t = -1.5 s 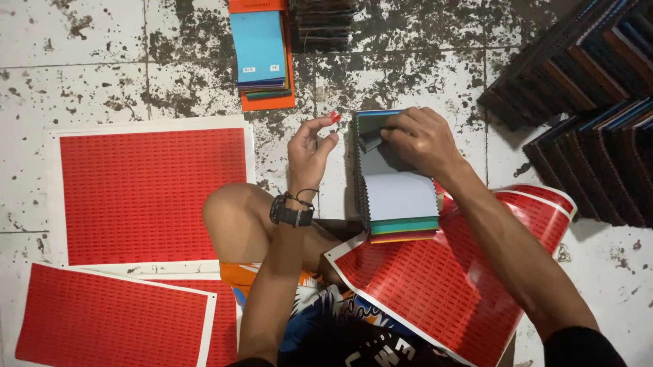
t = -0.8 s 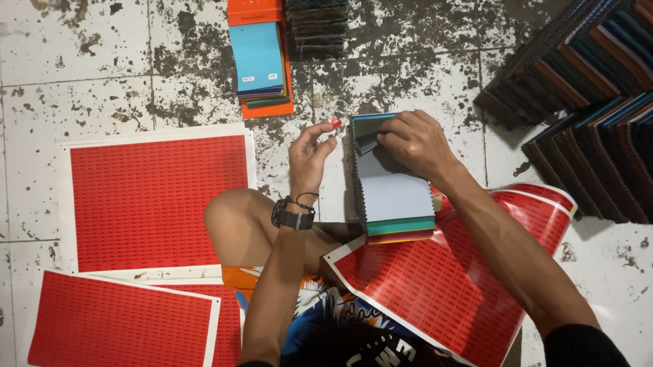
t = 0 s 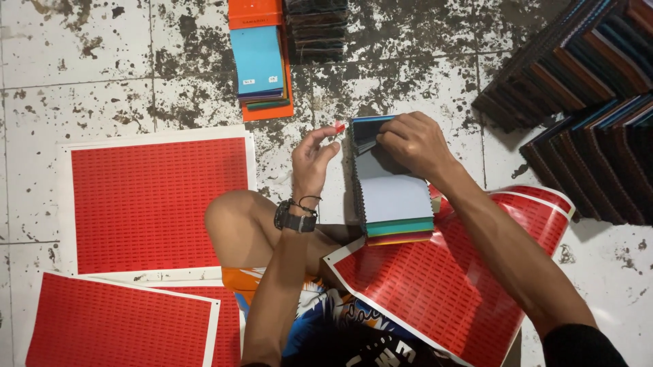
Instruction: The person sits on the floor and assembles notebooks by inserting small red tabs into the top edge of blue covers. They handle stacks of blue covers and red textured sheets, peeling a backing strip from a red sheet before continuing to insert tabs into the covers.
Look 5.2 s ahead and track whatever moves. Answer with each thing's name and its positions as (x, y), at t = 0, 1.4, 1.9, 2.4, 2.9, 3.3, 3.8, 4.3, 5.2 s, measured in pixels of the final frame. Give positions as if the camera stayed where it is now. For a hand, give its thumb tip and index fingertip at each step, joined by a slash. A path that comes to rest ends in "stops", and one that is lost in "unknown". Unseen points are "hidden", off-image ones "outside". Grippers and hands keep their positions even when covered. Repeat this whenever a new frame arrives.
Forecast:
small red sticker: hidden hidden hidden hidden hidden hidden (355, 127) (367, 132) (365, 127)
small red sticker: (339, 127) (344, 118) (349, 119) hidden hidden hidden hidden hidden hidden
left hand: (338, 144)/(336, 131) (343, 131)/(352, 132) (343, 131)/(360, 132) (331, 150)/(350, 139) (344, 142)/(359, 135) (338, 144)/(356, 112) (338, 143)/(348, 110) (343, 145)/(348, 109) (345, 143)/(358, 133)
right hand: (378, 135)/(383, 140) (368, 173)/(370, 164) (377, 142)/(374, 143) (372, 133)/(372, 133) (379, 135)/(381, 122) (378, 122)/(383, 123) (379, 154)/(375, 144) (375, 138)/(373, 137) (380, 129)/(379, 115)

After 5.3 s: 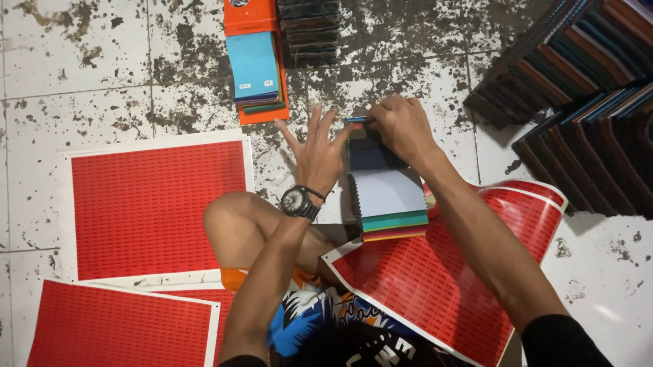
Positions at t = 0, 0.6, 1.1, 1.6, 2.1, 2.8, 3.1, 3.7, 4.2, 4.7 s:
left hand: (333, 138)/(348, 128) (330, 140)/(336, 105) (333, 138)/(342, 111) (332, 140)/(351, 132) (339, 135)/(351, 131) (323, 133)/(327, 104) (337, 131)/(337, 99) (340, 139)/(336, 112) (349, 139)/(343, 111) (332, 145)/(347, 136)
right hand: (375, 124)/(374, 119) (374, 143)/(371, 136) (365, 135)/(363, 137) (366, 131)/(366, 134) (377, 131)/(381, 122) (380, 143)/(383, 144) (373, 144)/(367, 139) (368, 133)/(367, 136) (367, 135)/(363, 135) (364, 128)/(363, 130)

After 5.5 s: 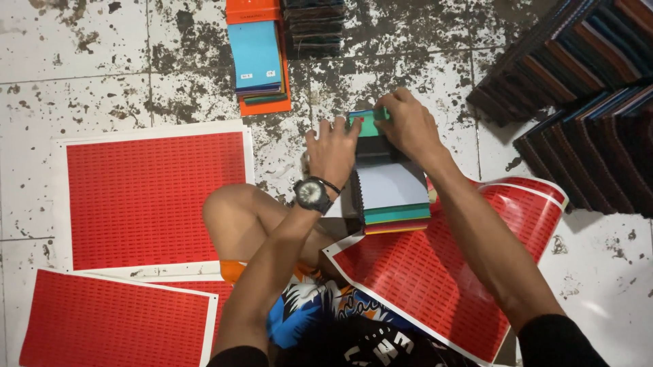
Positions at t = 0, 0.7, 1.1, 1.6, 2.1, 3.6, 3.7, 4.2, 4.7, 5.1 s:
fabric swatch booklet with blue cover: (389, 171) (390, 171) (391, 170) (390, 169) (387, 173) (398, 194) (399, 195) (398, 171) (383, 164) (384, 160)
left hand: (347, 133)/(356, 122) (347, 130)/(364, 115) (352, 119)/(365, 103) (359, 137)/(358, 101) (361, 139)/(371, 137) (387, 177)/(406, 169) (386, 177)/(404, 169) (377, 150)/(405, 146) (377, 130)/(377, 99) (375, 120)/(373, 102)
right hand: (380, 124)/(377, 109) (384, 122)/(384, 123) (391, 165)/(360, 105) (386, 129)/(374, 106) (405, 185)/(396, 181) (401, 254)/(401, 245) (405, 257)/(406, 248) (403, 207)/(411, 181) (393, 165)/(390, 124) (375, 229)/(395, 197)

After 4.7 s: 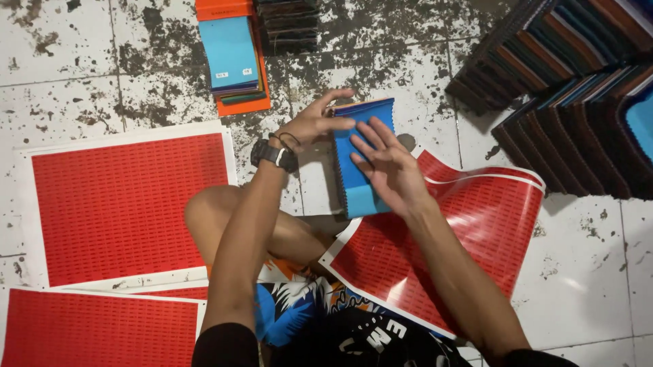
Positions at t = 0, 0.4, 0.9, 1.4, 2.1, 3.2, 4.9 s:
fabric swatch booklet with blue cover: (365, 158) (365, 154) (366, 162) (367, 152) (366, 154) (376, 140) outside
left hand: (357, 124)/(356, 93) (355, 114)/(353, 96) (353, 108)/(351, 97) (351, 102)/(356, 95) (355, 114)/(352, 95) (376, 123)/(393, 82) unknown
right hand: (375, 159)/(370, 118) (361, 223)/(378, 191) (389, 219)/(411, 192) (413, 115)/(382, 114) (378, 115)/(371, 90) (390, 171)/(394, 143) (369, 0)/(375, 2)

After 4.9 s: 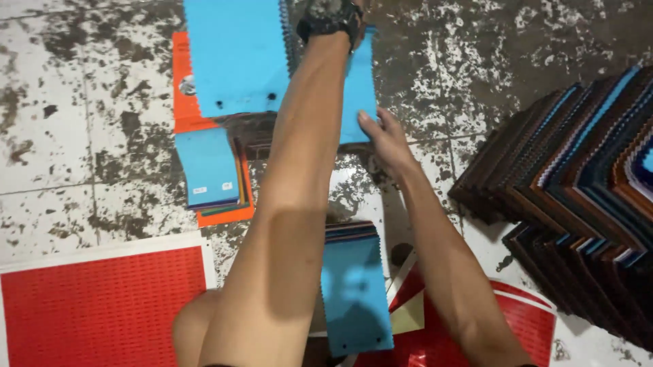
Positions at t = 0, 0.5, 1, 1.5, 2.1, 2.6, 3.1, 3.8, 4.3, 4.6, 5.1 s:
fabric swatch booklet with blue cover: (355, 92) (345, 86) (309, 83) (330, 92) (337, 98) (332, 101) stops
short stack of blue swatch booklets: (355, 291) (355, 291) (355, 291) (355, 291) (355, 291) (355, 291) (356, 283) (356, 309) (366, 305) stops
tall stack of blue swatch booklets: (592, 280) (592, 280) (592, 280) (592, 280) (592, 280) (592, 280) (592, 280) (592, 280) (592, 280) (592, 280) (638, 272)
curled red sticker sheet: (474, 326) (474, 326) (474, 326) (474, 326) (474, 326) (474, 326) (474, 326) (474, 326) (474, 326) (425, 366) outside
right hand: (361, 112)/(369, 104) (342, 108)/(356, 108) (349, 126)/(356, 118) (347, 128)/(360, 119) (345, 140)/(361, 120) (360, 144)/(370, 122) (374, 262)/(394, 261) (375, 266)/(398, 266) (421, 277)/(413, 254) (543, 323)/(538, 306) outside

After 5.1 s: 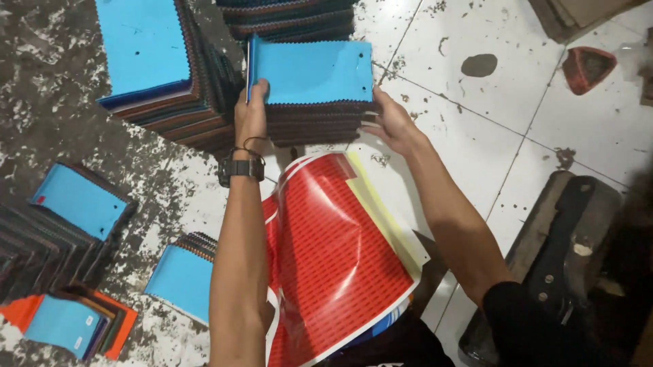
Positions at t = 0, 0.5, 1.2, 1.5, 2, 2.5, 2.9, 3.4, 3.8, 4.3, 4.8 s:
tall stack of blue swatch booklets: (310, 87) (300, 86) (305, 82) (329, 77) (338, 73) (344, 74) (347, 71) (344, 66) (358, 68) stops
left hand: (261, 82)/(261, 83) (250, 86)/(252, 89) (254, 85)/(256, 85) (269, 78)/(272, 78) (260, 63)/(282, 99) (269, 67)/(280, 99) (272, 61)/(281, 94) (268, 56)/(275, 43) (271, 68)/(282, 93) (264, 59)/(278, 68) (287, 58)/(293, 40)
right hand: (375, 84)/(357, 97) (373, 74)/(364, 92) (347, 63)/(349, 77) (362, 68)/(359, 71) (376, 72)/(370, 81) (378, 72)/(374, 75) (377, 69)/(364, 72) (376, 56)/(358, 64) (393, 60)/(373, 64) (391, 67)/(380, 69) (385, 58)/(368, 64)

